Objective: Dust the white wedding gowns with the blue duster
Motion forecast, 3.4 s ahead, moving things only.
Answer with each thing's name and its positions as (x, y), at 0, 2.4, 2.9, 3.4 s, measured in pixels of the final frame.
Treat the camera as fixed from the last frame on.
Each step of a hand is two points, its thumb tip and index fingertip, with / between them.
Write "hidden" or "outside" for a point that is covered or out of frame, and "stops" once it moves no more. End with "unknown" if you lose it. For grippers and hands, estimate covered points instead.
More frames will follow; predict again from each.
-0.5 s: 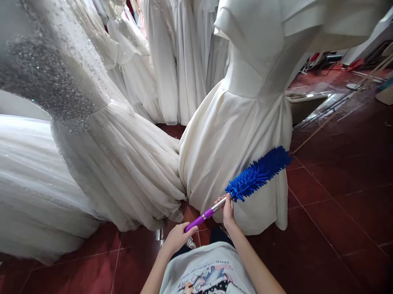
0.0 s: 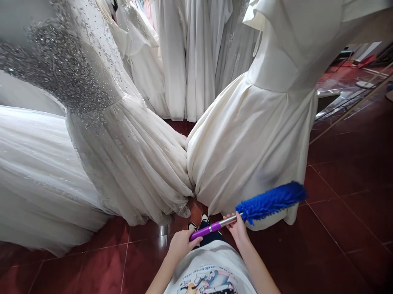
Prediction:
blue duster with purple handle: (248, 212) (118, 155) (108, 211) (95, 160)
left hand: (201, 237)/(195, 239) (87, 205)/(95, 203) (55, 245)/(64, 238) (56, 211)/(70, 209)
right hand: (234, 212)/(233, 215) (111, 162)/(112, 165) unknown

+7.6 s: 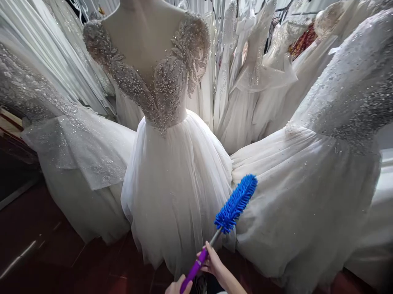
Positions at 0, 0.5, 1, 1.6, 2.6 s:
blue duster with purple handle: (225, 220) (197, 192) (190, 215) (158, 199) (158, 199)
right hand: (205, 240)/(203, 251) (181, 215)/(184, 219) (174, 231)/(172, 235) (140, 210)/(140, 214) (136, 211)/(141, 212)

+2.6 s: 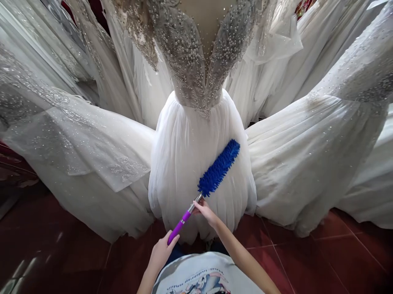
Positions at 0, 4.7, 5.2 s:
blue duster with purple handle: (207, 185) (120, 174) (143, 155)
left hand: (177, 235)/(176, 234) (106, 224)/(115, 237) (129, 193)/(135, 204)
right hand: (193, 201)/(195, 201) (109, 201)/(114, 206) (135, 176)/(137, 179)

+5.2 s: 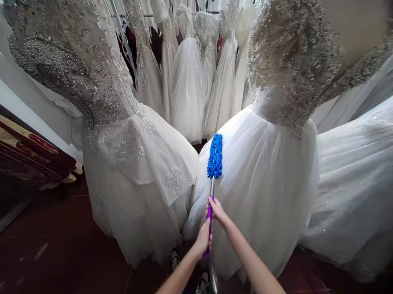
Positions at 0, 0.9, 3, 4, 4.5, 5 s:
blue duster with purple handle: (214, 171) (168, 169) (176, 177) (128, 254) (104, 201) (85, 238)
left hand: (208, 214)/(212, 228) (152, 220)/(156, 220) (153, 220)/(158, 219) outside (29, 253)/(43, 251) (8, 255)/(15, 255)
right hand: (207, 194)/(208, 198) (156, 191)/(155, 199) (163, 194)/(161, 201) (94, 260)/(100, 268) (72, 214)/(78, 218) (70, 234)/(62, 239)

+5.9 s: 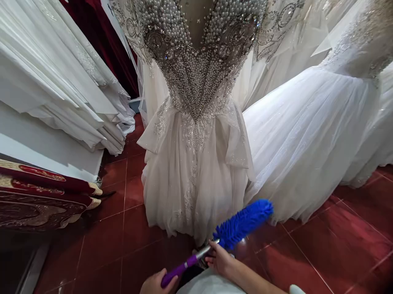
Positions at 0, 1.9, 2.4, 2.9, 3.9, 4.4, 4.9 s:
blue duster with purple handle: (227, 235) (169, 218) (155, 182) (143, 211) (153, 199) (141, 225) (138, 170)
left hand: (174, 273)/(169, 280) (121, 228)/(121, 226) (100, 201)/(107, 202) (95, 220)/(99, 221) (114, 206)/(120, 208) (116, 217)/(116, 220) (99, 178)/(106, 181)
right hand: (207, 235)/(207, 244) (158, 218)/(157, 222) (142, 185)/(146, 186) (140, 207)/(136, 208) (143, 198)/(141, 199) unknown

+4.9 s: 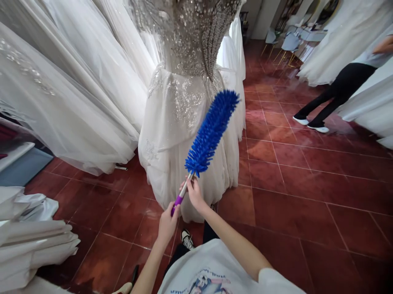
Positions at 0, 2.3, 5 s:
blue duster with purple handle: (196, 163) (174, 172) (96, 136)
left hand: (179, 206)/(180, 206) (142, 182)/(143, 184) (58, 156)/(66, 160)
right hand: (187, 180)/(188, 182) (159, 172)/(159, 176) (75, 145)/(82, 146)

